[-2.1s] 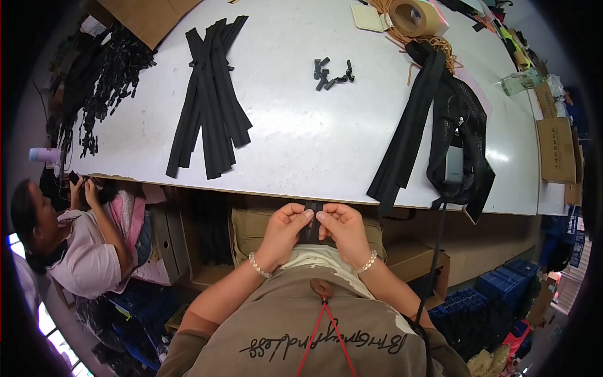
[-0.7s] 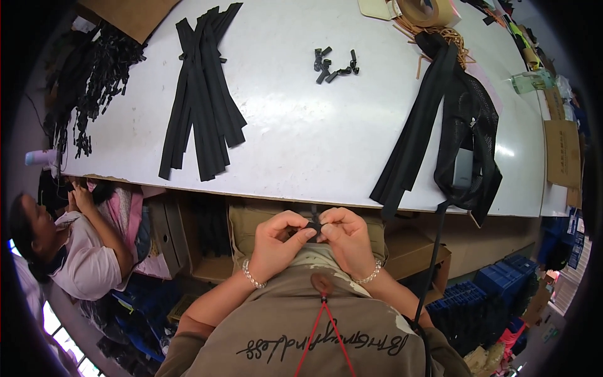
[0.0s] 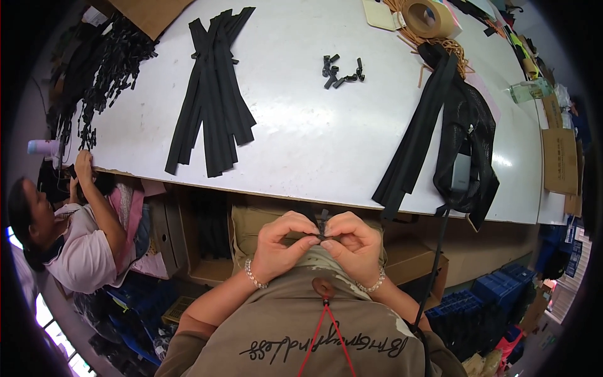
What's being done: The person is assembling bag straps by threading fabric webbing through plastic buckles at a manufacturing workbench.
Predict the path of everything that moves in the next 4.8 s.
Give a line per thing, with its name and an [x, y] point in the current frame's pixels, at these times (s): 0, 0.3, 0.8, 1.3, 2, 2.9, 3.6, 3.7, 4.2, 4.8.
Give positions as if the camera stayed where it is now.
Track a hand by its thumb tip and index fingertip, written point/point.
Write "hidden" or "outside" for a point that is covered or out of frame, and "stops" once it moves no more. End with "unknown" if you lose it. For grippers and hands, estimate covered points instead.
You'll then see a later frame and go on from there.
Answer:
black zipper strip: [318, 234] [319, 230] [321, 222] [320, 238] [317, 220] [316, 229] [317, 236] [319, 231] stops
left hand: [315, 239]/[313, 234] [317, 239]/[315, 232] [318, 222]/[317, 216] [312, 239]/[314, 236] [317, 215]/[319, 212] [313, 232]/[309, 227] [318, 243]/[315, 237] [319, 239]/[317, 234] [320, 234]/[319, 231] [316, 238]/[317, 232]
right hand: [326, 246]/[330, 235] [326, 241]/[331, 233] [333, 217]/[330, 215] [328, 243]/[331, 237] [329, 209]/[325, 210] [326, 227]/[326, 224] [331, 240]/[333, 232] [331, 238]/[330, 227] [330, 232]/[329, 222] [328, 239]/[330, 229]

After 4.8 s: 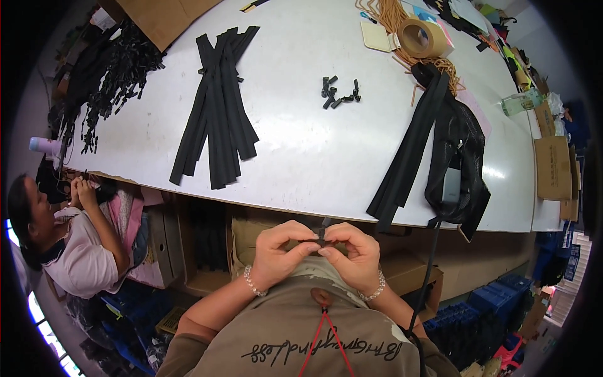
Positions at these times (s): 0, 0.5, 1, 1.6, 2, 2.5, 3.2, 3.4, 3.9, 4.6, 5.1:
black zipper strip: [319, 243] [321, 236] [319, 251] [331, 221] [329, 224] [329, 222] [322, 240] [323, 241] [315, 252] [320, 252] [322, 249]
black zipper slider: [322, 233] [321, 235] [321, 238] [335, 213] [339, 208] hidden hidden hidden hidden hidden [324, 238]
left hand: [314, 249]/[315, 242] [317, 239]/[320, 224] [314, 249]/[315, 247] [327, 225]/[327, 220] [328, 221]/[328, 216] [328, 225]/[334, 209] [322, 238]/[322, 220] [321, 248]/[320, 234] [318, 234]/[328, 226] [322, 238]/[328, 229] [317, 251]/[315, 244]
right hand: [326, 250]/[327, 240] [325, 244]/[328, 235] [332, 248]/[331, 242] [336, 233]/[338, 222] [338, 227]/[340, 219] [336, 228]/[336, 222] [332, 239]/[331, 241] [330, 246]/[333, 241] [331, 242]/[329, 249] [332, 241]/[333, 246] [331, 250]/[336, 246]

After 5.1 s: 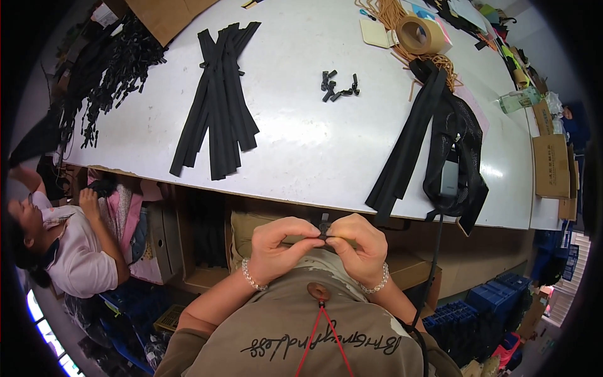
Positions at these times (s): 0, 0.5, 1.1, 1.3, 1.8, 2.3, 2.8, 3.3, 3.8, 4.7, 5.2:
black zipper strip: [321, 238] [318, 232] [321, 238] [317, 243] [313, 235] [317, 246] [320, 242] [319, 247] [311, 251] [311, 254] [317, 243]
left hand: [317, 241]/[315, 233] [317, 233]/[314, 227] [320, 244]/[325, 229] [318, 241]/[323, 230] [310, 233]/[313, 220] [310, 244]/[312, 238] [315, 245]/[319, 233] [315, 252]/[315, 239] [308, 235]/[319, 227] [310, 238]/[313, 235] [311, 237]/[315, 228]
right hand: [331, 239]/[335, 235] [328, 231]/[327, 229] [329, 243]/[332, 242] [325, 244]/[330, 246] [325, 243]/[325, 239] [326, 249]/[329, 244] [326, 249]/[329, 244] [329, 250]/[332, 244] [327, 242]/[327, 249] [323, 242]/[327, 250] [327, 235]/[327, 239]

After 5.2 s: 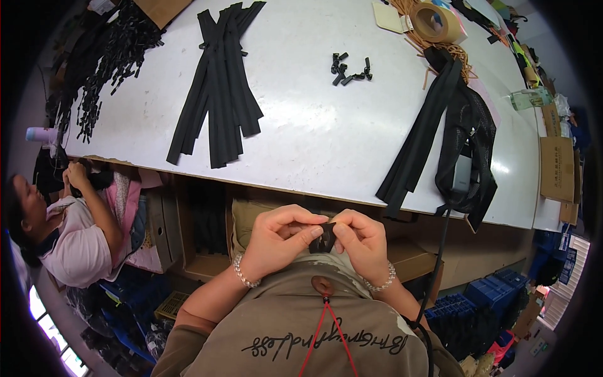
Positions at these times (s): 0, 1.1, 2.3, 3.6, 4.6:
black zipper strip: [324, 238] [322, 232] [326, 237] [319, 236] [320, 219]
left hand: [318, 231]/[322, 222] [319, 246]/[319, 242] [320, 242]/[320, 235] [315, 239]/[317, 235] [316, 209]/[317, 208]
right hand: [335, 230]/[335, 234] [339, 241]/[338, 236] [334, 240]/[333, 231] [331, 244]/[332, 235] [333, 210]/[331, 209]

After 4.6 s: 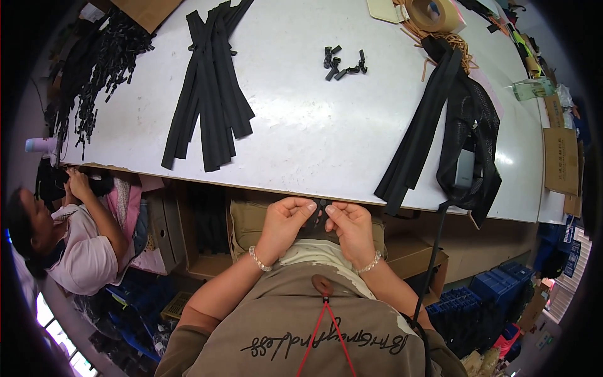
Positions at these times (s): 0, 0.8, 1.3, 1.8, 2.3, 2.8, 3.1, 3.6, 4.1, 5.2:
black zipper strip: [318, 219] [317, 222] [323, 226] [318, 221] [318, 220] [317, 226] [310, 218] [321, 214] [316, 216] [320, 200]
left hand: [314, 209]/[315, 208] [317, 207]/[318, 205] [315, 225]/[315, 221] [312, 211]/[315, 211] [314, 207]/[318, 206] [321, 212]/[324, 213] [327, 201]/[326, 200] [329, 165]/[330, 181] [325, 176]/[321, 193] [321, 187]/[323, 185]
right hand: [331, 210]/[329, 208] [332, 208]/[331, 207] [331, 227]/[332, 221] [330, 210]/[329, 213] [331, 205]/[327, 206] [330, 218]/[328, 213] [327, 214]/[314, 197] [330, 198]/[323, 190] [323, 205]/[317, 203] [325, 215]/[313, 212]

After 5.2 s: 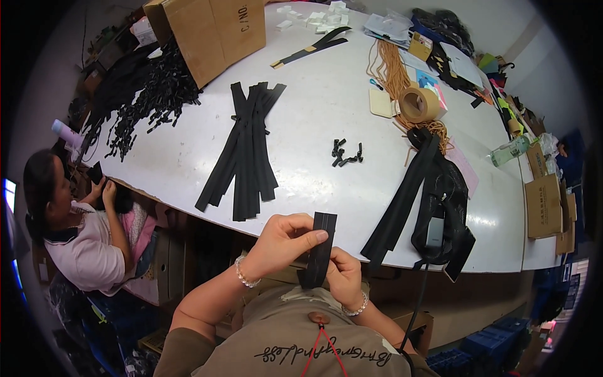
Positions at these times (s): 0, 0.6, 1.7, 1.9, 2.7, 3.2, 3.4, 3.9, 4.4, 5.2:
black zipper strip: [319, 253] [308, 236] [243, 147] stops
black zipper strip: [402, 201] [402, 201] [402, 201] [402, 201] [403, 203] [395, 204] [392, 201] [390, 207] stops
left hand: [323, 238]/[324, 238] [296, 186]/[301, 190] [231, 134]/[226, 125] [244, 164]/[241, 151] [321, 226]/[326, 222] [333, 235]/[332, 237] [329, 223]/[342, 230] [330, 232]/[347, 236] [337, 247]/[343, 250] [338, 252]/[349, 250]
right hand: [323, 261]/[315, 258] [316, 254]/[308, 252] [373, 226]/[386, 211] [394, 214]/[410, 205] [404, 209]/[410, 204] [399, 206]/[403, 216] [397, 203]/[400, 213] [396, 217]/[396, 214] [394, 230]/[394, 220] [389, 227]/[390, 232]

